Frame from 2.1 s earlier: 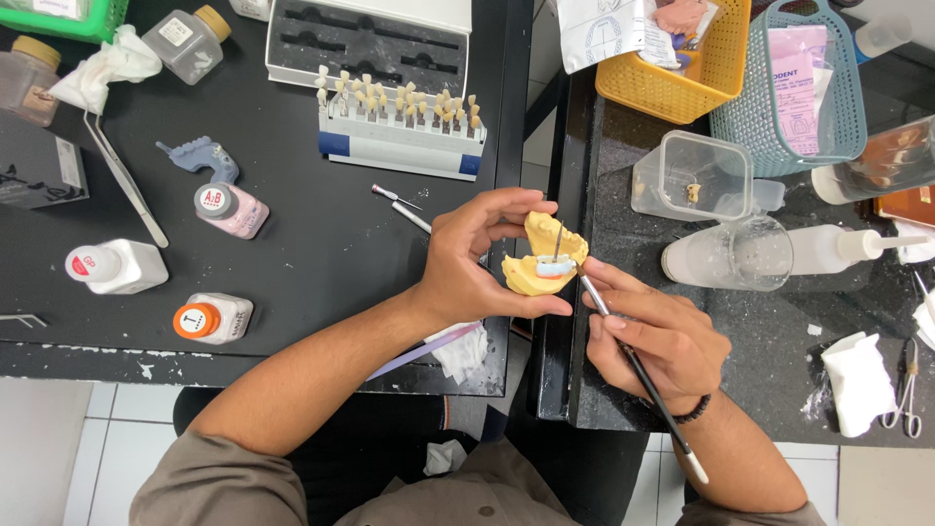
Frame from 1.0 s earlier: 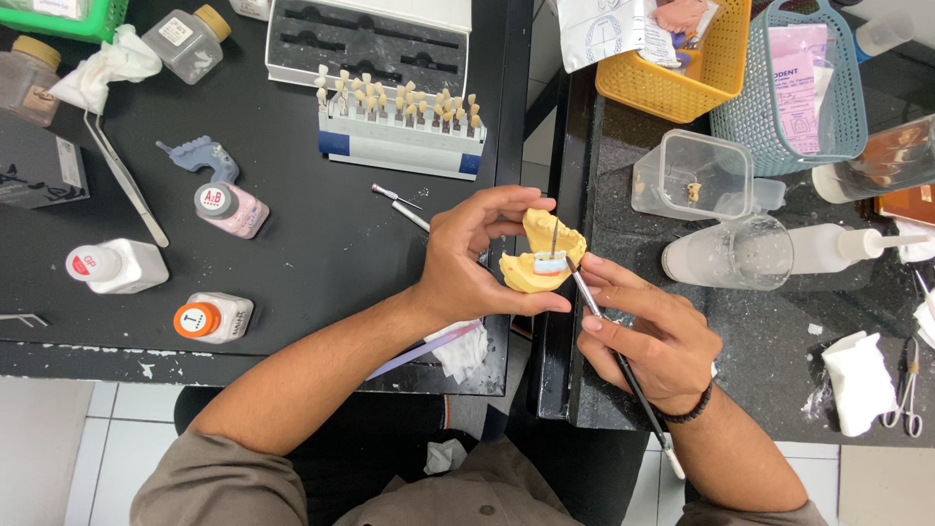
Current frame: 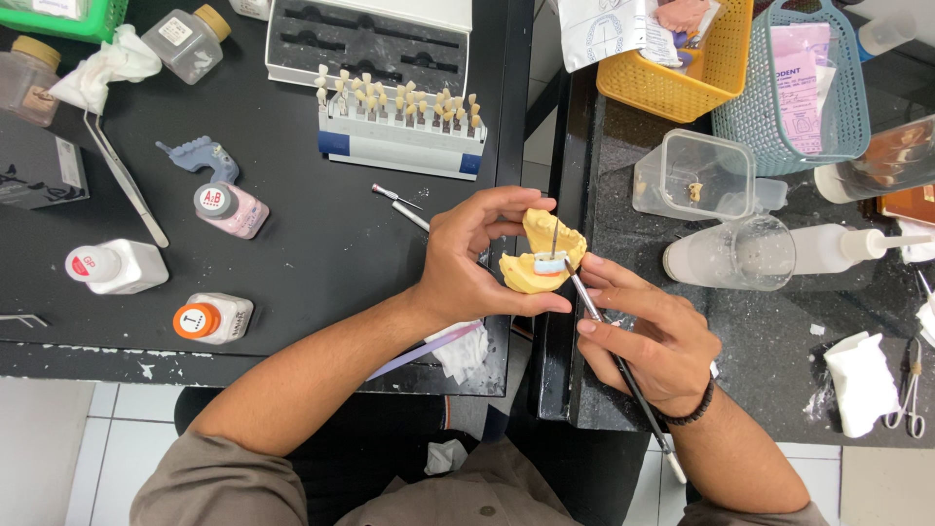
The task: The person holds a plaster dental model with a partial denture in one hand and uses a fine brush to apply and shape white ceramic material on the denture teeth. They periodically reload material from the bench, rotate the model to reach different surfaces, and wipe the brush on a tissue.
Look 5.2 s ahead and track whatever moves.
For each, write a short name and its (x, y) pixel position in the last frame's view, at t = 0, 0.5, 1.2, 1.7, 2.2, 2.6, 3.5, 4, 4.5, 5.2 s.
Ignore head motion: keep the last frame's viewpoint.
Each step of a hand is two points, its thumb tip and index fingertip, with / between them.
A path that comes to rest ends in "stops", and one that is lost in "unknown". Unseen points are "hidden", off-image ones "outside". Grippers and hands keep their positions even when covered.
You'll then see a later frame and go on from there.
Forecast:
yellow plaster dental model: (544, 256) (551, 243) (561, 234) (562, 223) (568, 211) (577, 200) (526, 262) (523, 272) stops
fine brush with black handle: (625, 371) (635, 354) (653, 353) (666, 330) (668, 317) (682, 307) (862, 439) (832, 456) (824, 465) (820, 501)
left hand: (558, 305)/(538, 193) (565, 294)/(544, 182) (576, 283)/(556, 171) (574, 271)/(557, 160) (583, 260)/(565, 148) (591, 246)/(572, 133) (544, 288)/(526, 208) (538, 293)/(522, 222) (539, 299)/(525, 228) (534, 296)/(519, 219)
right hand: (571, 323)/(584, 321) (584, 301)/(599, 300) (605, 289)/(619, 294) (612, 270)/(638, 267) (616, 260)/(648, 257) (627, 247)/(659, 244) (821, 408)/(802, 411) (769, 419)/(759, 418) (757, 422)/(750, 420) (775, 428)/(785, 433)

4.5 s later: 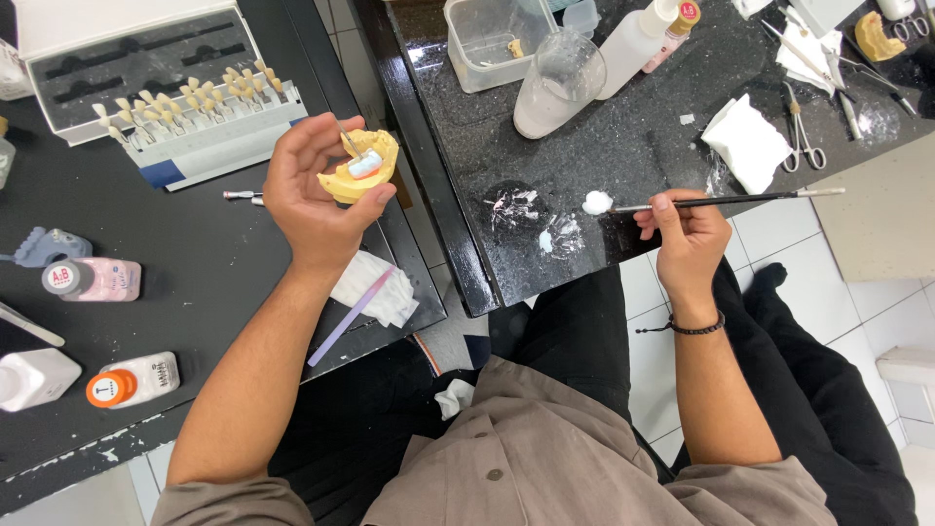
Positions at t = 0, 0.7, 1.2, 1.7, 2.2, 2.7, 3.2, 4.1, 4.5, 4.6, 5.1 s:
yellow plaster dental model: (361, 167) (357, 164) (350, 149) (342, 138) (345, 140) (347, 142) (347, 142) (354, 156) (340, 148) stops
fine brush with black handle: (726, 200) (703, 219) (457, 192) (435, 178) (436, 182) (451, 181) (450, 185) (559, 117) (430, 177) (436, 186) (428, 195)
left hand: (390, 182)/(330, 118) (384, 182)/(325, 115) (382, 175)/(318, 98) (379, 167)/(311, 92) unknown
right hand: (659, 197)/(656, 199) (644, 180)/(655, 180) (400, 163)/(405, 144) (387, 159)/(394, 141) (385, 163)/(395, 145) (397, 159)/(409, 142) (394, 160)/(408, 142) (552, 100)/(525, 93) (392, 154)/(391, 138) (389, 160)/(395, 145) (387, 172)/(394, 160)

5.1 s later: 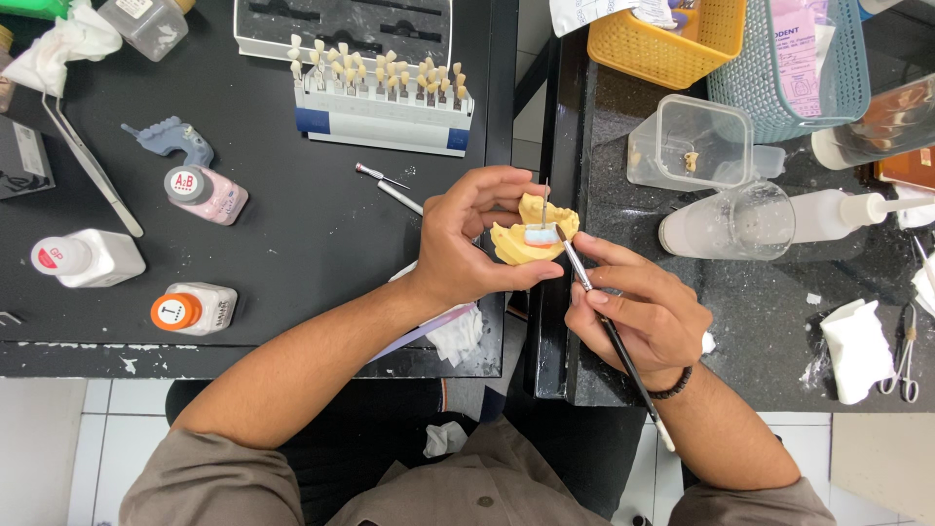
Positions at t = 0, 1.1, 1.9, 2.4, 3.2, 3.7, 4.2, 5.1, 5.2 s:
yellow plaster dental model: (536, 232) (528, 236) (493, 216) (479, 214) (527, 225) (528, 228) stops
fine brush with black handle: (614, 336) (921, 289) (586, 433) (452, 416) (643, 329) (625, 330) (639, 334) (632, 339) (635, 341)
left hand: (553, 273)/(529, 175) (550, 271)/(518, 179) (518, 240)/(472, 162) (508, 239)/(456, 159) (545, 259)/(510, 169) (550, 266)/(514, 169) stops
right hand: (571, 283)/(599, 289) outside (571, 423)/(570, 422) (439, 406)/(442, 394) (590, 266)/(616, 265) (577, 275)/(603, 273) (589, 271)/(609, 272) (575, 277)/(602, 275) (576, 278)/(603, 277)

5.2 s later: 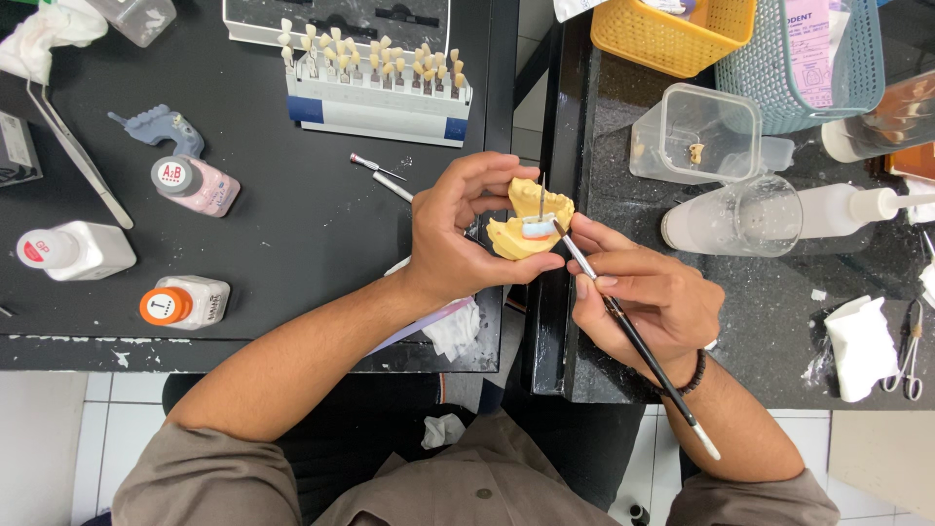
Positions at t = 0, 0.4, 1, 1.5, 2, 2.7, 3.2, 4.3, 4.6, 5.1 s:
yellow plaster dental model: (532, 224) (532, 224) (533, 225) (505, 203) (506, 220) (507, 226) stops
fine brush with black handle: (636, 339) (634, 341) (641, 346) (674, 300) (666, 302) (666, 298) (666, 299) (659, 317) stops
left hand: (552, 261)/(515, 159) (552, 261)/(515, 158) (552, 263)/(517, 159) (477, 168)/(550, 172) (490, 196)/(545, 182) (495, 205)/(547, 187) stops
right hand: (575, 273)/(603, 272) (574, 275)/(604, 274) (584, 278)/(611, 278) (601, 258)/(618, 254) (586, 259)/(609, 260) (583, 257)/(603, 261) (584, 258)/(603, 262) (577, 269)/(600, 273) stops

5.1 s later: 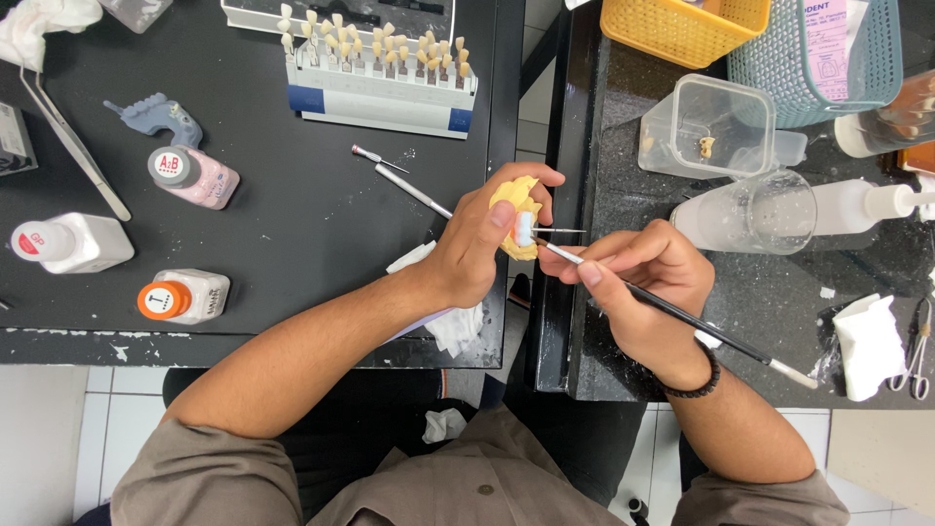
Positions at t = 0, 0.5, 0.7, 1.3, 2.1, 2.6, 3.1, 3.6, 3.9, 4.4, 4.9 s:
yellow plaster dental model: (517, 219) (518, 220) (518, 215) (549, 191) (550, 191) (549, 192) (546, 194) (511, 181) (500, 191) (495, 218) (500, 222)
fine brush with black handle: (673, 311) (677, 307) (682, 307) (652, 314) (647, 314) (650, 313) (671, 317) (716, 285) (880, 333) (860, 430) (859, 434)
left hand: (505, 198)/(556, 180) (506, 202)/(557, 183) (501, 195)/(554, 175) (546, 212)/(556, 147) (552, 217)/(558, 152) (549, 217)/(556, 156) (542, 208)/(553, 146) (482, 160)/(530, 128) (461, 153)/(528, 159) (459, 180)/(528, 182) (464, 189)/(531, 188)
right hand: (590, 260)/(614, 264) (590, 260)/(614, 263) (605, 255)/(629, 256) (597, 241)/(622, 242) (594, 242)/(618, 246) (598, 241)/(619, 243) (622, 238)/(645, 237) (684, 230)/(701, 217) (833, 304)/(843, 310) (831, 394)/(810, 401) (813, 390)/(791, 397)

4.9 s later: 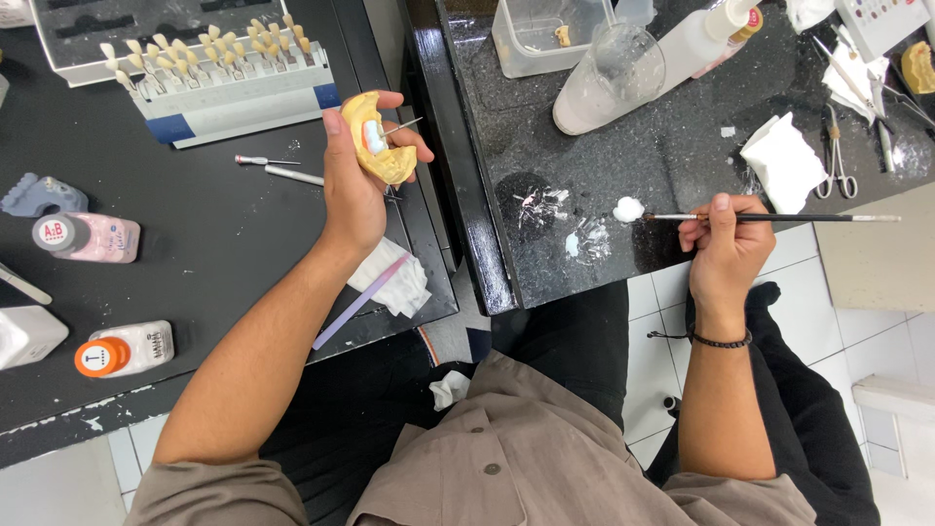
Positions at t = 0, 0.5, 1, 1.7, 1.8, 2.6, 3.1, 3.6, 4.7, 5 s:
yellow plaster dental model: (377, 140) (378, 140) (411, 111) (406, 98) (407, 99) (407, 98) (411, 103) stops
fine brush with black handle: (771, 218) (766, 221) (671, 176) (522, 159) (521, 160) (522, 160) (543, 154) (540, 156) (561, 138) (552, 154)
left hand: (321, 115)/(396, 102) (325, 114)/(399, 103) (409, 130)/(392, 67) (429, 137)/(372, 60) (429, 136)/(372, 61) (429, 137)/(369, 58) (434, 143)/(372, 63) (434, 142)/(372, 63) (431, 139)/(375, 54) (432, 140)/(372, 53)
right hand: (724, 197)/(711, 212) (719, 200)/(707, 213) (608, 143)/(626, 133) (461, 125)/(474, 108) (458, 125)/(472, 110) (459, 127)/(473, 113) (473, 119)/(493, 105) (466, 120)/(485, 103) (483, 107)/(505, 98) (478, 115)/(497, 104)

